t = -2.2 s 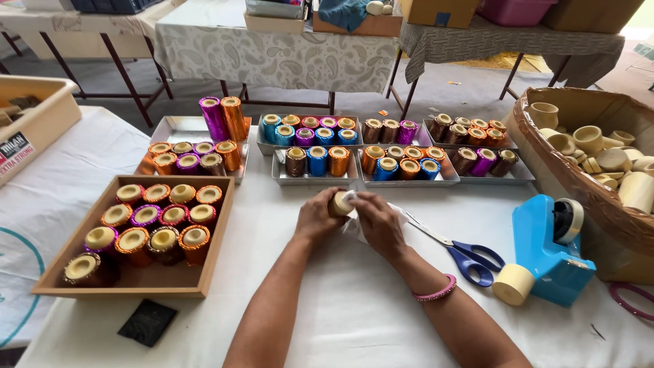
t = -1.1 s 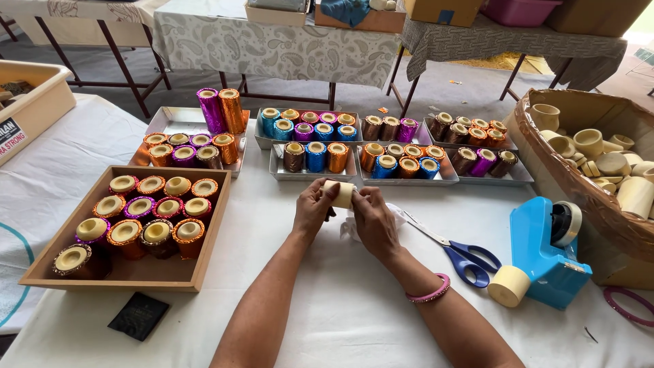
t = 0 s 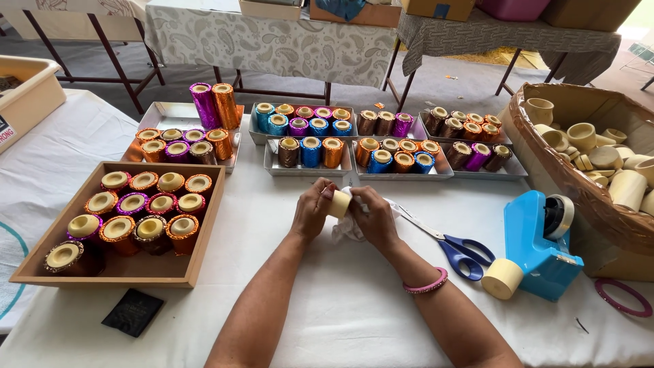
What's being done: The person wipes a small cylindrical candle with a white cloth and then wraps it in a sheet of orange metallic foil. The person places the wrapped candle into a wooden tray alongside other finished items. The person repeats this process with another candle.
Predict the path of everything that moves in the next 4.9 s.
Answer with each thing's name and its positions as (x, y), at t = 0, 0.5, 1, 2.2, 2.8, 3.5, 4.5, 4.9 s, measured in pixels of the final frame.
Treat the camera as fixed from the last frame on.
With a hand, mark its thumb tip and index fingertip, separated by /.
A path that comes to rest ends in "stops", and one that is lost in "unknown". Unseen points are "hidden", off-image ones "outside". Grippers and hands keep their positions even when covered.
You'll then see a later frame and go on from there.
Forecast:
white cloth: (353, 223) (354, 225) (354, 221) (356, 226) (354, 221) (356, 204) (355, 215) (344, 200)
left hand: (332, 184)/(336, 191) (351, 200)/(338, 188) (344, 193)/(332, 183) (355, 208)/(344, 192) (324, 180)/(323, 183) (344, 187)/(341, 187) (341, 185)/(332, 181) (331, 183)/(330, 184)
right hand: (348, 202)/(349, 193) (350, 199)/(352, 194) (358, 200)/(358, 191) (352, 205)/(349, 196) (341, 216)/(340, 207) (352, 197)/(351, 184) (360, 191)/(357, 192) (337, 209)/(338, 185)

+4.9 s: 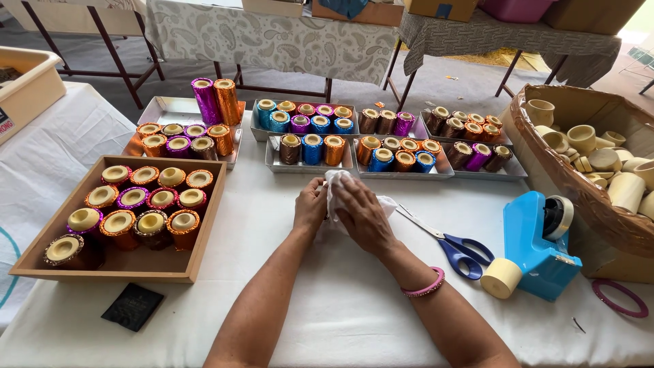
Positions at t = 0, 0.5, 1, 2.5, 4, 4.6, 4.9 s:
white cloth: (345, 199) (358, 207) (347, 211) (354, 213) (361, 214) (357, 204) (358, 221)
left hand: (332, 181)/(332, 182) (354, 194)/(348, 182) (337, 180)/(341, 190) (346, 190)/(336, 179) (350, 191)/(337, 177) (324, 176)/(335, 197) (356, 199)/(352, 186)
right hand: (338, 208)/(341, 184) (361, 188)/(360, 181) (343, 206)/(348, 186) (347, 201)/(353, 181) (358, 196)/(354, 182) (340, 212)/(336, 191) (365, 191)/(361, 184)

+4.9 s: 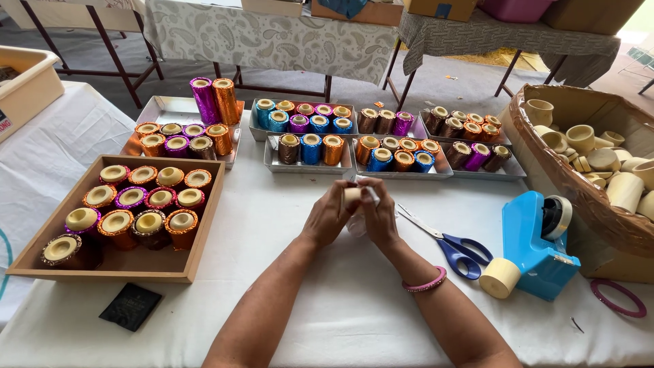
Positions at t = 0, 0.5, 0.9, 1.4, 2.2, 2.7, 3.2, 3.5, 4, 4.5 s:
small cream cylindrical candle: (352, 196) (349, 184) (328, 192) (339, 185) (342, 185) (340, 196) (336, 187) (339, 198) (328, 180) (348, 192)
white cloth: (357, 221) (359, 209) (358, 212) (350, 211) (354, 212) (356, 199) (356, 200) (355, 194) (345, 199) (359, 200)
left hand: (355, 199)/(351, 186) (353, 194)/(346, 174) (314, 173)/(325, 186) (334, 181)/(327, 176) (356, 200)/(339, 182) (355, 202)/(342, 181) (350, 198)/(333, 174) (352, 204)/(341, 181) (333, 176)/(331, 168) (352, 203)/(345, 182)
right hand: (363, 191)/(359, 184) (364, 189)/(358, 181) (337, 214)/(340, 198) (352, 191)/(353, 185) (359, 187)/(350, 186) (343, 199)/(349, 175) (343, 204)/(344, 189) (345, 196)/(352, 177) (343, 201)/(341, 178) (361, 185)/(361, 173)

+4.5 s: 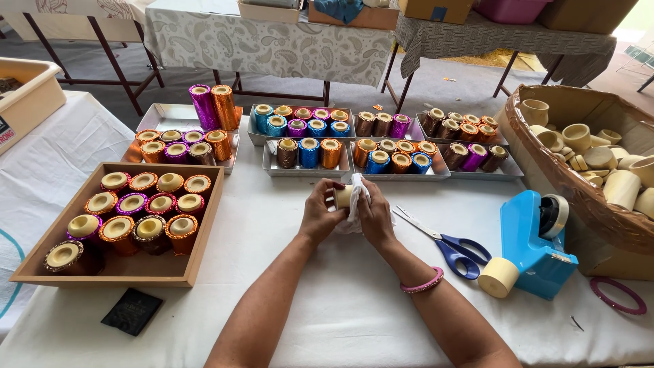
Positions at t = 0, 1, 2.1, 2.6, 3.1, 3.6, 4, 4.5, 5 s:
small cream cylindrical candle: (344, 197) (332, 194) (320, 191) (310, 204) (334, 205) (337, 208) (332, 194) (315, 189) (298, 182)
white cloth: (356, 204) (340, 211) (398, 223) stops
orange metallic foil sheet: hidden hidden hidden outside outside outside (366, 246) (355, 204) (337, 218)
left hand: (349, 207)/(342, 187) (323, 175)/(332, 186) (339, 200)/(316, 172) (326, 214)/(302, 191) (347, 218)/(329, 193) (352, 221)/(334, 198) (331, 190)/(329, 185) (327, 191)/(314, 180) (306, 179)/(298, 174)
right hand: (357, 189)/(358, 177) (341, 210)/(343, 182) (563, 231)/(596, 201) outside outside (588, 305)/(641, 280) (368, 252)/(356, 218) (367, 197)/(372, 180) (358, 201)/(354, 192)

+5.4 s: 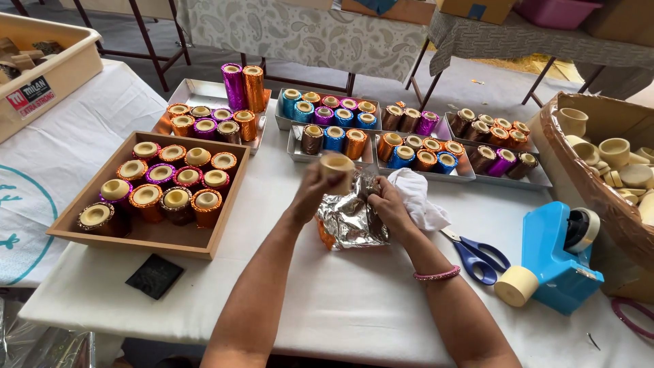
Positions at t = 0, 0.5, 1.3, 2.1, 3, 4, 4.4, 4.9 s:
small cream cylindrical candle: (336, 172) (355, 210) (351, 223) (350, 213) (340, 212) (343, 209) hidden hidden
orange metallic foil sheet: (352, 217) (357, 206) (347, 211) (343, 208) (344, 208) (344, 203) (348, 204) (341, 209)
left hand: (337, 170)/(340, 161) (363, 228)/(352, 196) (342, 180)/(332, 164) (339, 217)/(336, 198) (338, 223)/(335, 196) (338, 214)/(332, 205) (342, 206)/(333, 205) (341, 208)/(333, 205)
right hand: (369, 196)/(366, 185) (380, 182)/(390, 166) (343, 240)/(343, 209) (341, 228)/(347, 202) (342, 257)/(335, 212) (359, 224)/(360, 216) (377, 203)/(378, 199) (342, 235)/(346, 208)

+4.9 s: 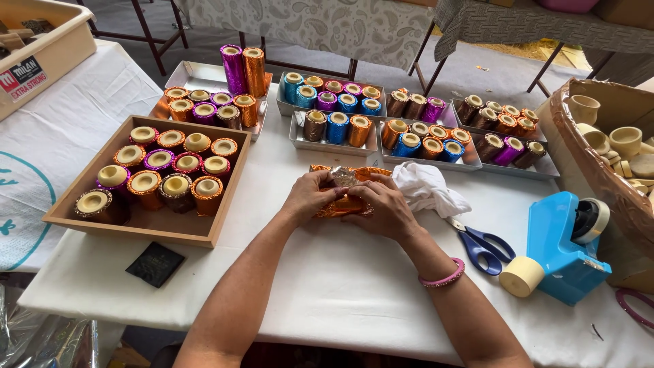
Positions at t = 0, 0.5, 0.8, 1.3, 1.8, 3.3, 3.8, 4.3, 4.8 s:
orange metallic foil sheet: (345, 192) (347, 193) (350, 192) (351, 194) (350, 194) (353, 197) (350, 202) (358, 212) (359, 208)
left hand: (345, 190)/(336, 188) (341, 198)/(338, 186) (339, 213)/(345, 187) (342, 219)/(342, 190) (343, 217)/(344, 189) (349, 216)/(347, 189) (341, 214)/(346, 194) (351, 222)/(349, 204) (352, 212)/(350, 207)
right hand: (346, 218)/(350, 190) (346, 219)/(350, 190) (352, 215)/(356, 184) (358, 199)/(361, 180) (353, 214)/(358, 192) (371, 181)/(377, 169) (360, 222)/(355, 194) (364, 190)/(368, 176) (376, 177)/(369, 181)

